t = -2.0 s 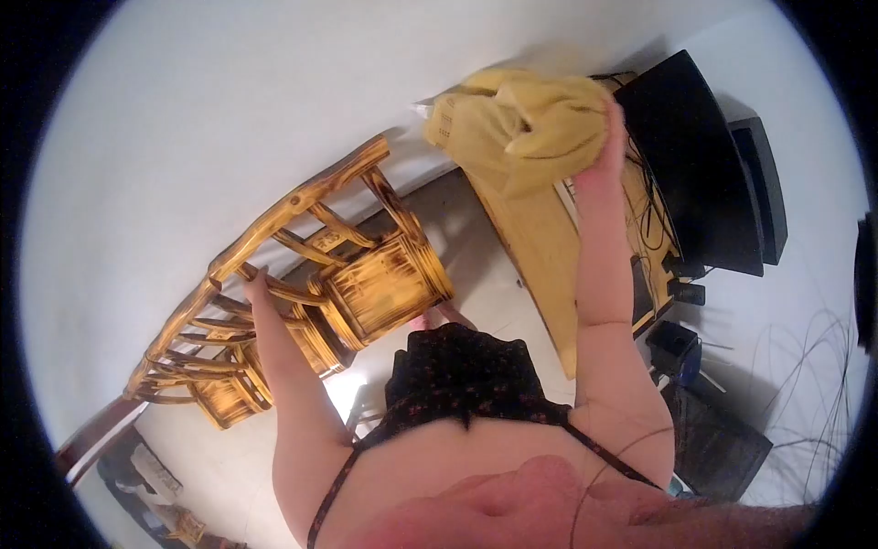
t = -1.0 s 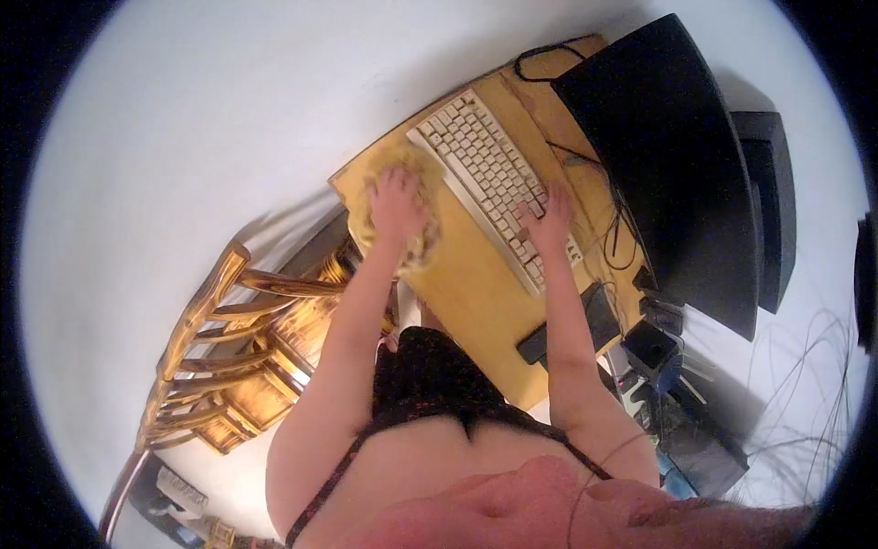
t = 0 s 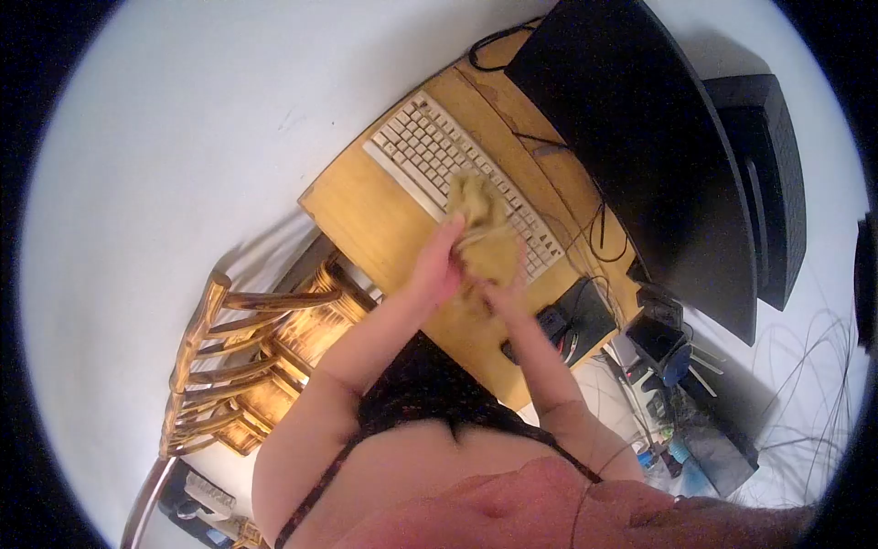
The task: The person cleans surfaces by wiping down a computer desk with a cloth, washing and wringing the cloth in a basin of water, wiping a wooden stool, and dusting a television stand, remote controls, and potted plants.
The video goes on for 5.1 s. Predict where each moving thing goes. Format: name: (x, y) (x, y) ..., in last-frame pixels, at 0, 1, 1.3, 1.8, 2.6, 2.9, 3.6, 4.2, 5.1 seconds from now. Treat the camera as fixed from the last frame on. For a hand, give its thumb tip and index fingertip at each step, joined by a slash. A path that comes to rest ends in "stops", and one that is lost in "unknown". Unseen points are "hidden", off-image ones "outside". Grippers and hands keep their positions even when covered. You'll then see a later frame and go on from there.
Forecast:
yellow cloth: (481, 233) (510, 134) (503, 100) (562, 198) (560, 187) (528, 153) (539, 143) (518, 103) (481, 108)
left hand: (448, 222)/(454, 214) (392, 202)/(378, 176) (390, 206)/(376, 179) (395, 204)/(381, 177) (394, 203)/(380, 178) stops
right hand: (465, 281)/(502, 234) (497, 127)/(514, 111) (507, 76)/(522, 68) (554, 211)/(557, 186) (555, 193)/(572, 171) (491, 134)/(492, 107) (523, 92)/(532, 89) (501, 65)/(509, 59) (461, 90)/(460, 79)

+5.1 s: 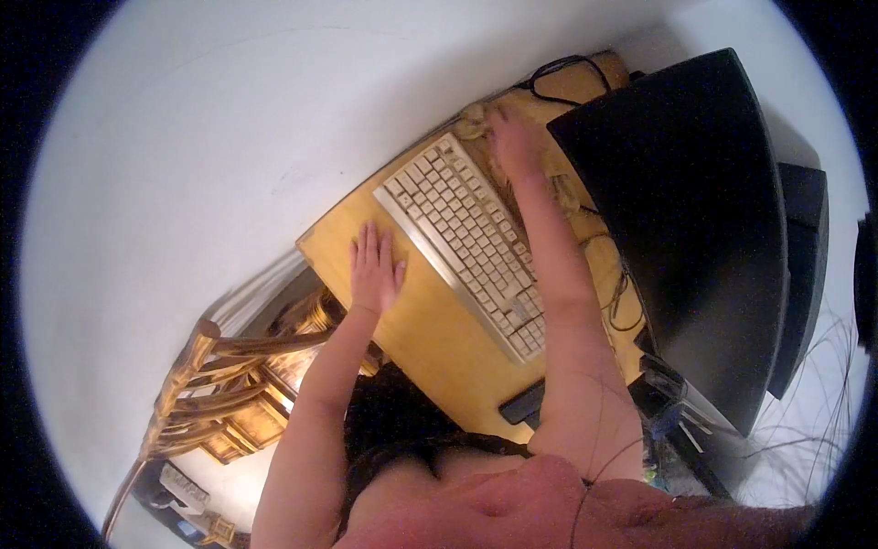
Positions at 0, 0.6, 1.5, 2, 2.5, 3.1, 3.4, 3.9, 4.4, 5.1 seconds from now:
yellow cloth: (508, 148) (524, 143) (520, 147) (520, 147) (520, 147) (520, 147) (520, 147) (542, 150) (530, 156) (556, 214)
white keyboard: (469, 240) (469, 240) (469, 240) (480, 243) (474, 255) (456, 332) (453, 341) (451, 344) stops
left hand: (402, 261)/(385, 229) (402, 261)/(387, 230) (403, 266)/(388, 236) (404, 190)/(388, 174) (395, 168)/(392, 168) (363, 276)/(388, 298) (361, 283)/(392, 300) (368, 294)/(395, 308) (356, 288)/(387, 308) (357, 290)/(391, 304)
right hand: (495, 133)/(495, 120) (504, 113)/(511, 99) (562, 311)/(576, 295) (562, 336)/(558, 329) (580, 322)/(565, 318) (577, 328)/(566, 338) (563, 250)/(580, 245) (500, 104)/(524, 87) (512, 115)/(525, 105) (538, 184)/(555, 168)

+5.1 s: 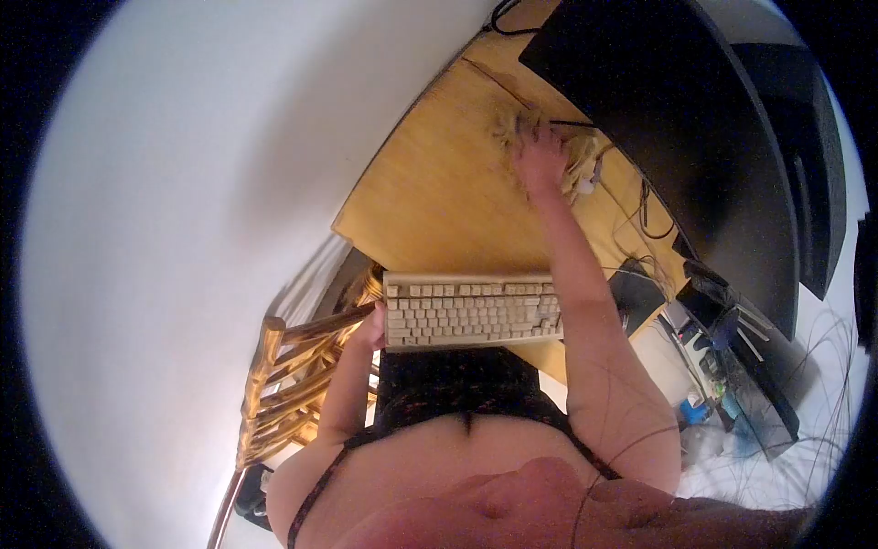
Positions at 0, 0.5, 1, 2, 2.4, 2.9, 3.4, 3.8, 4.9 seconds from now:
yellow cloth: (549, 154) (529, 149) (550, 175) (551, 174) (537, 172) (586, 208) (596, 218) (556, 218) (556, 212)
right hand: (511, 145)/(525, 123) (496, 138)/(501, 114) (512, 142)/(507, 118) (511, 153)/(506, 131) (490, 142)/(495, 124) (604, 167)/(612, 164) (614, 221)/(623, 207) (517, 214)/(516, 197) (510, 220)/(509, 200)

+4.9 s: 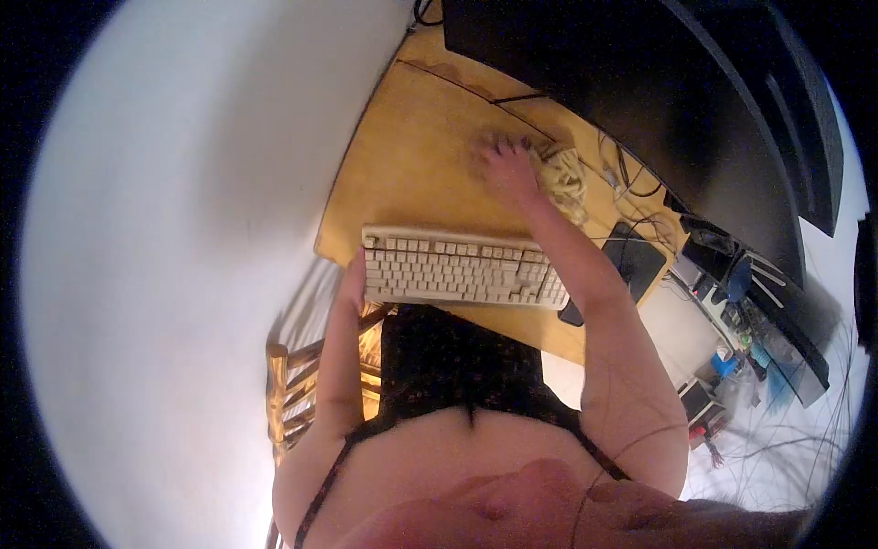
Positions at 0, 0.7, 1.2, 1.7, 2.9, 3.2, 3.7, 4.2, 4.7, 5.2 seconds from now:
yellow cloth: (542, 172) (544, 175) (615, 334) (539, 416) (495, 357) (492, 358) (470, 360) (382, 338) (419, 348) (455, 379)
white keyboard: (466, 268) (467, 268) (471, 249) (466, 218) (453, 227) (454, 227) (456, 237) stops
left hand: (360, 245)/(380, 246) (360, 246)/(380, 245) (361, 223)/(381, 220) (351, 204)/(369, 200) (342, 228)/(337, 219) (353, 227)/(343, 218) (457, 362)/(444, 340) (387, 321)/(367, 304) (412, 340)/(409, 324) (463, 374)/(463, 358)
right hand: (484, 173)/(480, 155) (504, 187)/(486, 171) (627, 349)/(634, 334) (564, 416)/(561, 395) (524, 331)/(542, 310) (515, 335)/(528, 312) (504, 353)/(507, 334) (511, 355)/(513, 337) (514, 359)/(513, 336) (524, 354)/(525, 335)

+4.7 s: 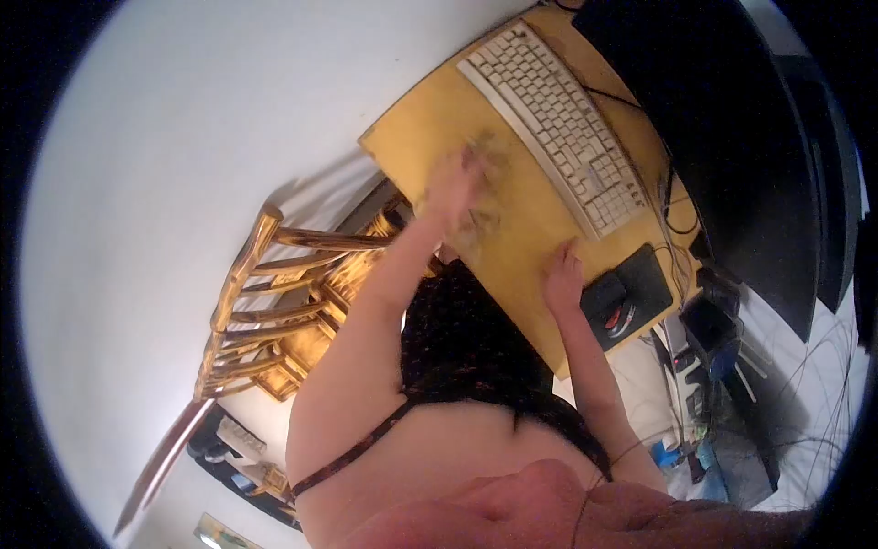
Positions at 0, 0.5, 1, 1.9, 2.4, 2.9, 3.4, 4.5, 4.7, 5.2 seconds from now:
yellow cloth: (473, 192) (489, 252) (607, 262) (684, 341) (667, 310) (667, 323) (652, 331) (589, 376) (586, 391) (550, 323)
left hand: (472, 179)/(482, 157) (499, 253)/(512, 230) (631, 263)/(644, 251) (636, 309)/(640, 280) (581, 326)/(618, 298) (625, 296)/(641, 269) (624, 362)/(648, 352) (634, 339)/(652, 326) (599, 322)/(615, 314) (530, 308)/(543, 299)
right hand: (550, 276)/(564, 245) (566, 272)/(574, 252) (610, 346)/(622, 336) (683, 345)/(694, 326) (656, 308)/(665, 291) (660, 325)/(670, 316) (659, 330)/(670, 327) (587, 376)/(601, 375) (584, 370)/(601, 369) (519, 287)/(529, 275)

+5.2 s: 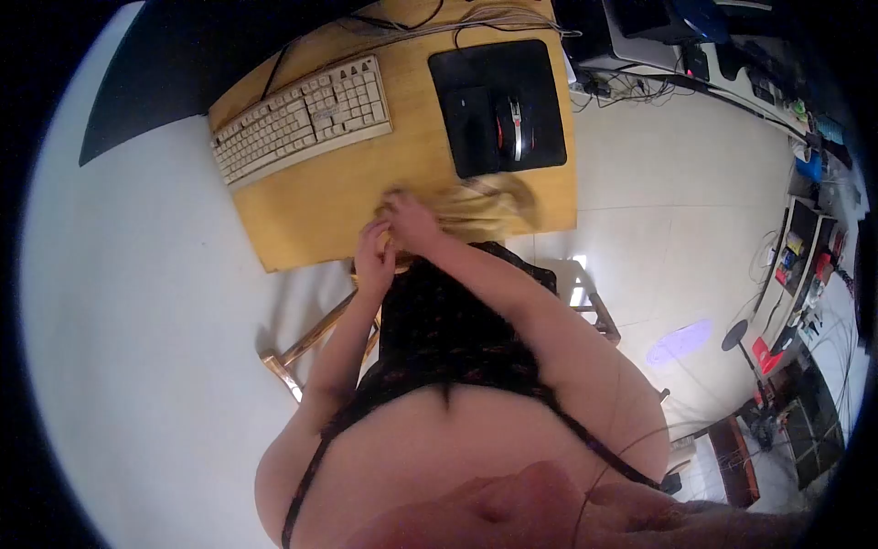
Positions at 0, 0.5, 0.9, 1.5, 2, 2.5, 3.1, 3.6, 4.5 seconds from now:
yellow cloth: (460, 210) (479, 213) (569, 213) (736, 240) (777, 237) (783, 206) (836, 196) hidden hidden
left hand: (389, 240)/(386, 224) (367, 259)/(360, 248) (424, 255)/(418, 244) (708, 198)/(702, 174) (782, 209)/(769, 207) (779, 194)/(767, 181) (838, 187)/(833, 172) unknown
right hand: (391, 228)/(384, 214) (448, 249)/(432, 231) (565, 228)/(550, 217) (749, 252)/(738, 219) (803, 226)/(794, 204) (796, 227)/(798, 222) (847, 196)/(844, 186) unknown

